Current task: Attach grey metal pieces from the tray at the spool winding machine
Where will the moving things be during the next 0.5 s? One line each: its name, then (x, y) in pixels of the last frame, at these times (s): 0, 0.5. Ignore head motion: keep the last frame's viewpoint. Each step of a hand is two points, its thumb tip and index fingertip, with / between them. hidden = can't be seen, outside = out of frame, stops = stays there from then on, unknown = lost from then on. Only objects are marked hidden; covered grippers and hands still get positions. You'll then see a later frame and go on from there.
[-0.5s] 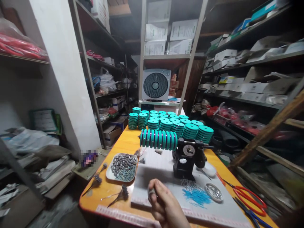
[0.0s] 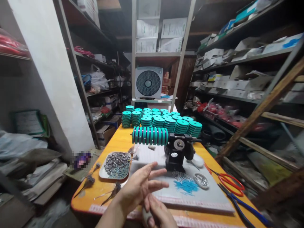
left hand: (152, 168)/(155, 165) (152, 194)/(155, 205)
right hand: (149, 195)/(145, 212) (212, 211)/(199, 195)

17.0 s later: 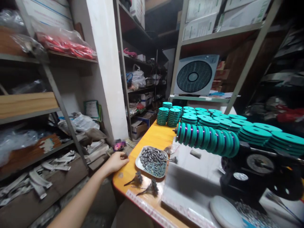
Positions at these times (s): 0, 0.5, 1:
small grey metal piece: (123, 156) (121, 160) (165, 166)
left hand: (128, 157)/(123, 160) (129, 158)/(134, 154) (187, 167)/(175, 164)

